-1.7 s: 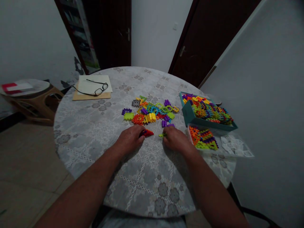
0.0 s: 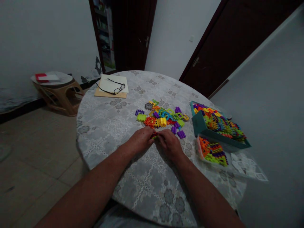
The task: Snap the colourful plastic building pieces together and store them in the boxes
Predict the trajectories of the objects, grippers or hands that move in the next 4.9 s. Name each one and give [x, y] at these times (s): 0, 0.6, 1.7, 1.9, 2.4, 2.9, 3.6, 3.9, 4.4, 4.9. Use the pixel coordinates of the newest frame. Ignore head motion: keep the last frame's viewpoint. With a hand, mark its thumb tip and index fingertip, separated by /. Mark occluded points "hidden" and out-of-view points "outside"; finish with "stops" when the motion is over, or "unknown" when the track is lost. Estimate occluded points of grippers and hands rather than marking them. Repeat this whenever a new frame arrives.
small lime green building piece: [155, 137] [156, 138] [231, 160] [223, 160] hidden hidden hidden hidden hidden hidden
purple ridged building piece: [174, 130] [174, 130] [174, 130] [174, 130] [174, 130] [174, 130] [152, 130] stops
purple ridged building piece: [181, 134] [181, 134] [181, 134] [181, 134] [181, 134] [179, 132] [173, 129] [172, 130] [164, 129] [155, 129]
left hand: [153, 140]/[154, 138] [152, 139]/[157, 136] [157, 140]/[157, 136] [157, 140]/[157, 136] [158, 140]/[158, 137] [156, 140]/[158, 138] [155, 132]/[156, 127] [155, 134]/[157, 131] [157, 133]/[158, 129] [156, 134]/[157, 127]
right hand: [160, 136]/[156, 135] [160, 137]/[157, 134] [235, 162]/[231, 159] [230, 164]/[224, 159] [228, 155]/[225, 153] [180, 135]/[180, 132] [171, 131]/[172, 123] [171, 133]/[172, 130] [165, 134]/[164, 130] [172, 130]/[173, 123]

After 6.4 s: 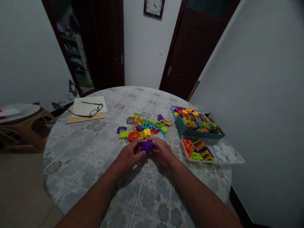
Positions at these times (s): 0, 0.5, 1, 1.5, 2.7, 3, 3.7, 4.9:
purple ridged building piece: [146, 148] [157, 142] [184, 104] hidden hidden hidden hidden hidden
purple ridged building piece: [148, 146] [158, 139] [184, 102] hidden hidden hidden hidden hidden
yellow ridged building piece: [146, 133] [146, 133] [146, 133] [146, 133] [152, 147] [153, 146] [158, 143] [160, 138]
purple ridged building piece: [139, 128] [139, 128] [139, 128] [139, 128] [139, 128] [139, 128] [139, 128] [145, 135]
red-orange square building piece: [133, 136] [133, 136] [133, 136] [133, 136] [134, 137] [139, 145] [139, 149] [139, 149]
lime green square building piece: [124, 134] [124, 134] [124, 134] [124, 134] [124, 134] [124, 134] [125, 136] [122, 141]
left hand: [145, 152]/[147, 144] [145, 151]/[146, 142] [143, 150]/[144, 151] [143, 152]/[146, 152] [132, 147]/[136, 138] [136, 150]/[139, 148] [122, 141]/[128, 134] [146, 139]/[146, 135]
right hand: [151, 142]/[147, 141] [153, 140]/[153, 140] [181, 106]/[181, 104] unknown

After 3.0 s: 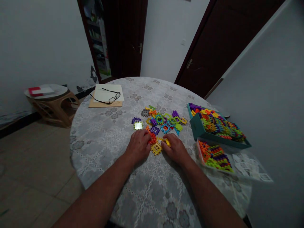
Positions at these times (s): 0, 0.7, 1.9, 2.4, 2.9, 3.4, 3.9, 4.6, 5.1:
yellow ridged building piece: [166, 142] [171, 140] [174, 136] [169, 138] [203, 114] [199, 106] [197, 107] hidden hidden
purple ridged building piece: [153, 122] [153, 122] [160, 130] [167, 138] [199, 114] [195, 106] [193, 106] hidden hidden
left hand: [148, 143]/[152, 142] [136, 132]/[143, 126] [160, 134]/[160, 130] [164, 142]/[163, 141] [157, 131]/[156, 134] [156, 130]/[156, 133] [158, 129]/[157, 134] [154, 129]/[154, 132] [148, 130]/[152, 129]
right hand: [163, 143]/[162, 141] [169, 139]/[165, 137] [171, 136]/[168, 131] [164, 137]/[162, 132] [196, 117]/[194, 111] [197, 107]/[197, 106] [195, 110]/[194, 106] [203, 104]/[200, 105] [160, 157]/[156, 148]

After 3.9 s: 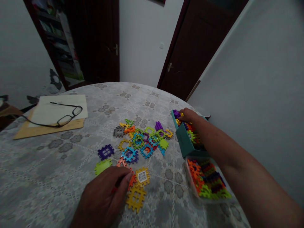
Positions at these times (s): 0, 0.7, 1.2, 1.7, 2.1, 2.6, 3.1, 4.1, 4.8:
yellow square lattice piece: [136, 198] [136, 198] [136, 200] [150, 182] [157, 173] [155, 176] [139, 201] [133, 185] [150, 194]
yellow square piece with white window: [143, 176] [143, 176] [143, 176] [143, 177] [155, 171] [154, 172] [139, 194] [134, 179] [149, 174]
red-orange square building piece: [131, 180] [131, 180] [131, 180] [129, 181] [138, 180] [129, 173] [137, 187] [143, 184] [149, 191]
left hand: [130, 174]/[131, 177] [125, 170]/[127, 172] [119, 167]/[126, 163] [126, 190]/[135, 175] [141, 182]/[142, 179] [133, 178]/[137, 165] [137, 195]/[136, 188] [132, 192]/[133, 186] [143, 202]/[145, 197]
right hand: [180, 118]/[179, 113] [188, 113]/[185, 113] [140, 207]/[134, 193] [149, 191]/[146, 176] [156, 180]/[154, 170] [159, 179]/[152, 174] [145, 189]/[144, 196] [145, 189]/[142, 178] [156, 181]/[158, 189]

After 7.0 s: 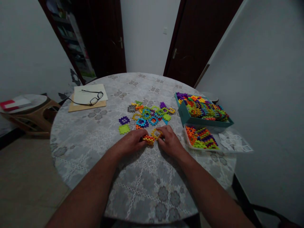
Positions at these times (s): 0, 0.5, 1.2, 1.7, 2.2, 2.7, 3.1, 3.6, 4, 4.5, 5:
yellow square lattice piece: [149, 141] [151, 138] [150, 137] [150, 138] [151, 137] [189, 122] [225, 116] [219, 117] [217, 117] hidden hidden
yellow square piece with white window: [156, 133] [151, 135] [150, 134] [150, 136] [151, 135] [190, 120] [225, 115] [219, 116] [217, 116] hidden hidden
red-orange square building piece: [148, 138] [150, 137] [150, 136] [149, 137] [151, 136] [189, 121] [225, 115] [219, 117] [217, 117] hidden hidden
left hand: [147, 142]/[147, 142] [146, 140]/[151, 134] [145, 139]/[150, 130] [146, 140]/[151, 136] [150, 140]/[153, 137] [151, 138]/[151, 135] [150, 137]/[150, 135] [150, 137]/[149, 135] [149, 136]/[149, 134] [121, 117]/[123, 115] [129, 131]/[126, 123]
right hand: [160, 139]/[155, 129] [158, 141]/[149, 130] [158, 137]/[153, 131] [154, 136]/[150, 132] [152, 141]/[149, 133] [191, 125]/[189, 121] [223, 117]/[222, 114] [219, 120]/[216, 119] [223, 118]/[216, 114] [180, 136]/[173, 132] [146, 143]/[143, 135]

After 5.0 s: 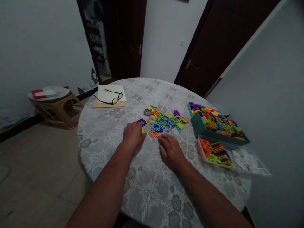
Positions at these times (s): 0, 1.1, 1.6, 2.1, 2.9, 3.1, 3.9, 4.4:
light orange square building piece: [155, 134] [164, 138] stops
lime green square building piece: [143, 130] [159, 136] [157, 135] [160, 131] [158, 131] [154, 129] [153, 128] [158, 133]
left hand: [145, 133]/[142, 124] [158, 144]/[165, 138] [154, 137]/[159, 133] [157, 132]/[160, 132] [155, 132]/[159, 127] [152, 130]/[156, 127] [151, 129]/[153, 126] [155, 133]/[158, 132]
right hand: [161, 147]/[157, 139] [168, 140]/[165, 138] stops

